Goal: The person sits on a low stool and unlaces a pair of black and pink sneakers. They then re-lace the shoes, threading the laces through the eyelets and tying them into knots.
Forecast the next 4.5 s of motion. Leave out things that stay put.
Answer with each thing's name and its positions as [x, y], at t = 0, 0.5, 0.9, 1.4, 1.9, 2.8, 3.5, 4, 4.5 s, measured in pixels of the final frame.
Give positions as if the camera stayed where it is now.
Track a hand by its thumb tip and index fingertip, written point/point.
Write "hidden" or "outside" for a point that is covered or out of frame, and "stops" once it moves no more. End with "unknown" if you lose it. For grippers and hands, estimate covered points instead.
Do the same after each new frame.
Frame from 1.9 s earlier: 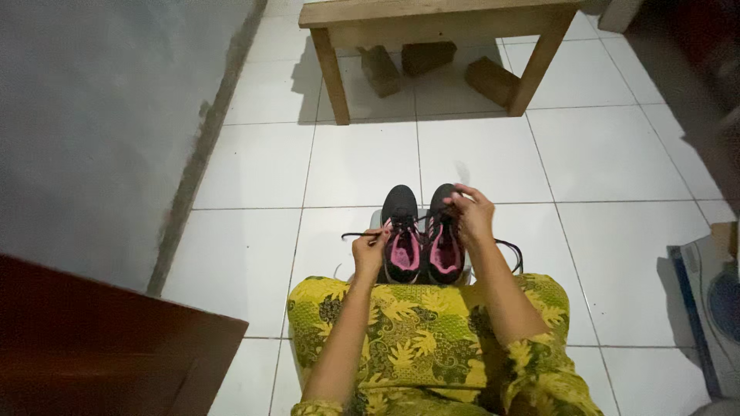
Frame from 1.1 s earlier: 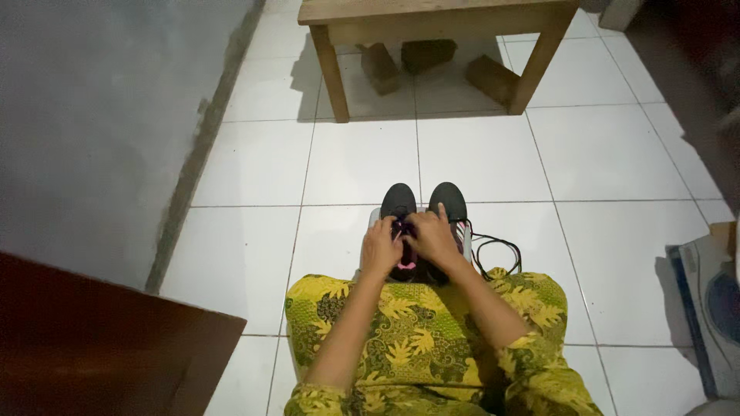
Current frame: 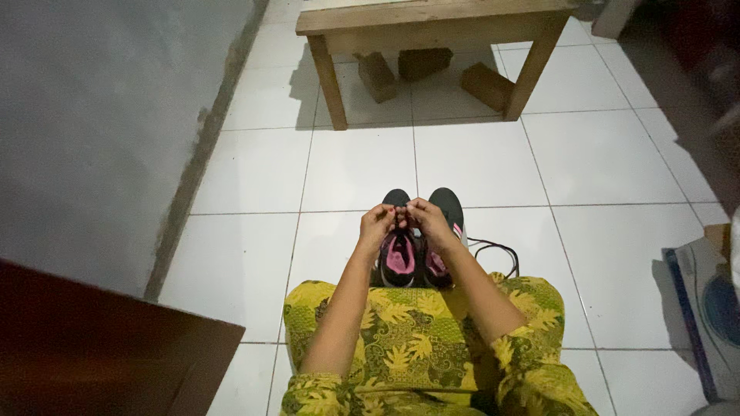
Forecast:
left hand: [393, 211]/[396, 211] [392, 217]/[392, 209] [391, 213]/[398, 220] [394, 210]/[397, 217] [400, 231]/[396, 227] [371, 235]/[372, 236] [388, 228]/[392, 227] [400, 230]/[394, 228] [384, 226]/[383, 233]
right hand: [410, 205]/[404, 209] [403, 221]/[400, 216] [398, 221]/[404, 206] [399, 230]/[395, 224] [405, 225]/[398, 216] [421, 220]/[418, 214] [429, 215]/[432, 204] [407, 217]/[402, 211] [415, 231]/[402, 218]

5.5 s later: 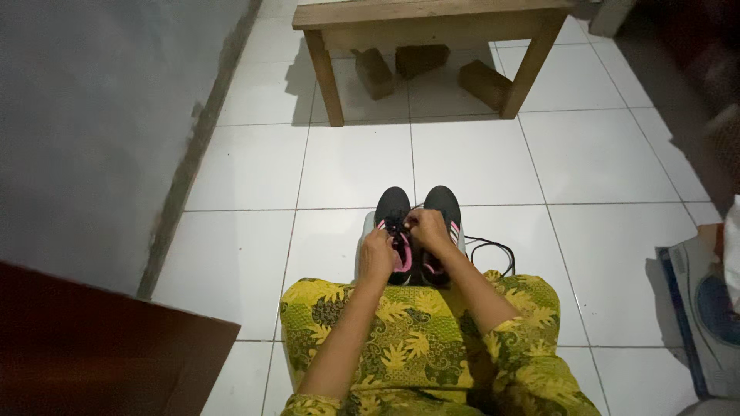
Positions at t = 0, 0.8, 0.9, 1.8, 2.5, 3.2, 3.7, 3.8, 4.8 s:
black and pink sneaker: [395, 236] [393, 233] [392, 232] [343, 243] stops
black and pink sneaker: [445, 233] [445, 233] [445, 233] [445, 233] [445, 233] [445, 233] [445, 233] [446, 234] [415, 230]
black shoelace: [489, 250] [489, 250] [489, 250] [475, 255] [497, 230] [508, 200] [583, 246] [576, 262] [495, 260]
left hand: [389, 239]/[387, 238] [388, 248]/[377, 234] [385, 248]/[374, 234] [332, 245]/[321, 241] [341, 221]/[326, 212] [416, 165]/[427, 164] [439, 206]/[432, 185] [438, 218]/[426, 198] [403, 226]/[402, 214]
right hand: [412, 224]/[407, 220] [402, 245]/[408, 236] [401, 243]/[406, 236] [469, 251]/[466, 245] [504, 197]/[499, 202] [608, 233]/[597, 221] [736, 226]/[724, 221] [700, 212]/[690, 209] [429, 218]/[431, 216]

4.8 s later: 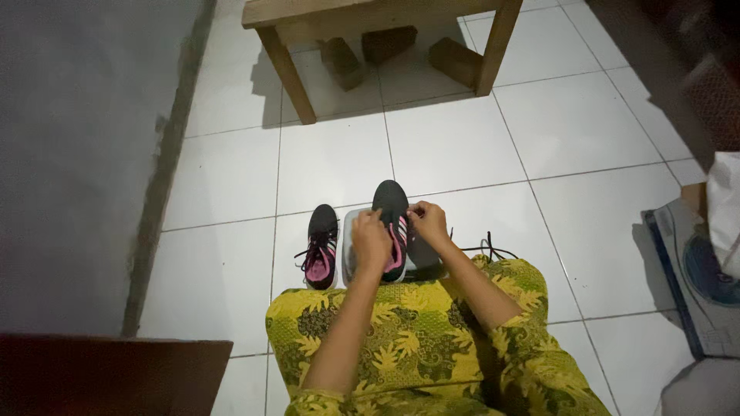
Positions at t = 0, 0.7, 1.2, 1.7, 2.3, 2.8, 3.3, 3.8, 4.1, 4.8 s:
black shoelace: [480, 247] [480, 248] [479, 247] [482, 246] [479, 244] [479, 246] [479, 246] [468, 243] [468, 245] [468, 237]
right hand: [409, 212]/[411, 209] [407, 216]/[407, 212] [406, 216]/[406, 211] [405, 213]/[405, 209] [407, 214]/[408, 214] [402, 216]/[404, 212] [398, 218]/[400, 214] [392, 248]/[404, 231] [407, 226]/[409, 222] [398, 221]/[405, 218]

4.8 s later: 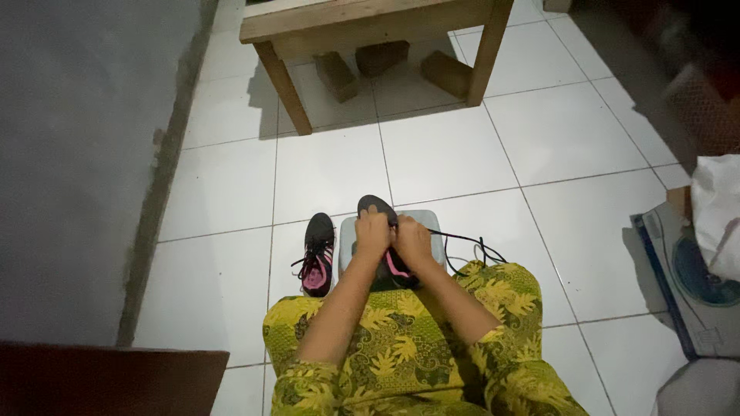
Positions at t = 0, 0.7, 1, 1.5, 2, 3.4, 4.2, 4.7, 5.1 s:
black shoelace: [462, 242] [436, 231] [352, 218] [331, 206] [424, 212] [411, 211] stops
left hand: [389, 228]/[382, 222] [341, 241]/[331, 241] [242, 208]/[244, 209] [195, 177]/[194, 175] [397, 176]/[386, 165] [366, 234]/[365, 230] [365, 234]/[366, 227] [368, 231]/[369, 229] [368, 226]/[368, 228]
right hand: [394, 227]/[400, 224] [398, 226]/[399, 228] [400, 225]/[402, 227] [387, 227]/[396, 223] [420, 177]/[413, 165] [377, 229]/[380, 225] stops

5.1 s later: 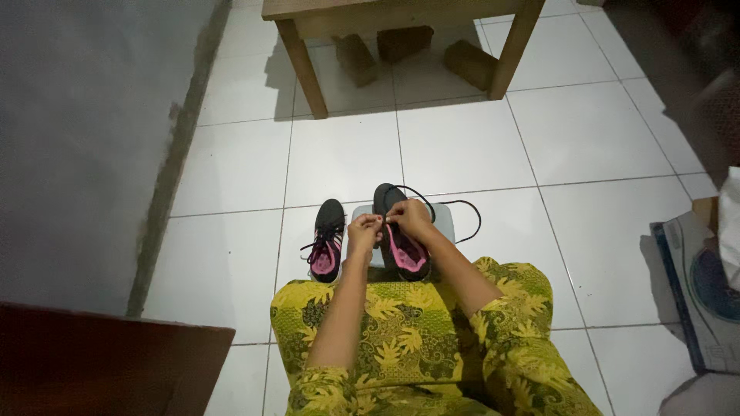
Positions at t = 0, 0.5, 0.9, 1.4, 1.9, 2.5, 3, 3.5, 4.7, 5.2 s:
black shoelace: [428, 203] [422, 204] [417, 200] [307, 194] [336, 222] [354, 227] [480, 214] [387, 226] [366, 226] [377, 228]
left hand: [380, 218]/[381, 220] [375, 215]/[375, 214] [338, 193]/[339, 195] [155, 142]/[157, 140] [246, 147]/[246, 137] [288, 151]/[287, 138] [305, 187]/[294, 166] [375, 225]/[374, 223] [323, 225]/[324, 220] [242, 112]/[260, 101]
right hand: [387, 220]/[390, 217] [419, 230]/[422, 233] [422, 227]/[423, 232] [413, 229]/[416, 234] [466, 246]/[465, 245] [467, 237]/[472, 234] [540, 76]/[545, 61] [391, 227]/[397, 220] [401, 216]/[414, 209] [470, 65]/[458, 70]

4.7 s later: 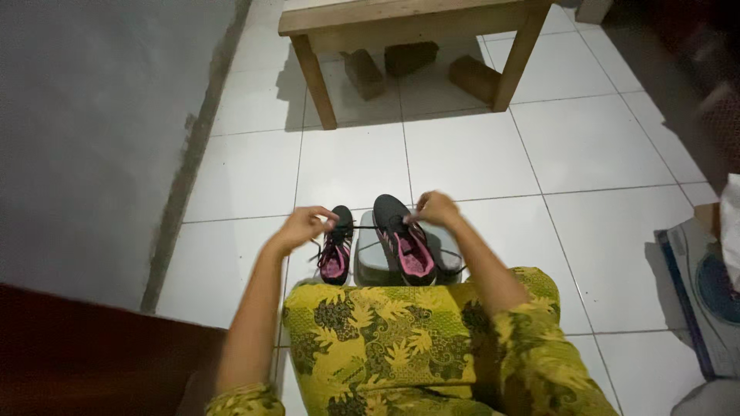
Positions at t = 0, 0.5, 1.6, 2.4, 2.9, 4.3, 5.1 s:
black shoelace: [376, 228] [393, 221] [393, 228] [397, 222] [413, 219] [425, 224] [431, 224]
left hand: [335, 225]/[336, 221] [272, 112]/[287, 102] [404, 242]/[382, 218] [391, 233]/[389, 215] [390, 227]/[387, 226] stops
right hand: [409, 220]/[421, 213] [480, 70]/[469, 75] [412, 219]/[415, 214] [425, 224]/[414, 217] [422, 185]/[410, 178] [394, 222]/[390, 215] [395, 221]/[395, 210]

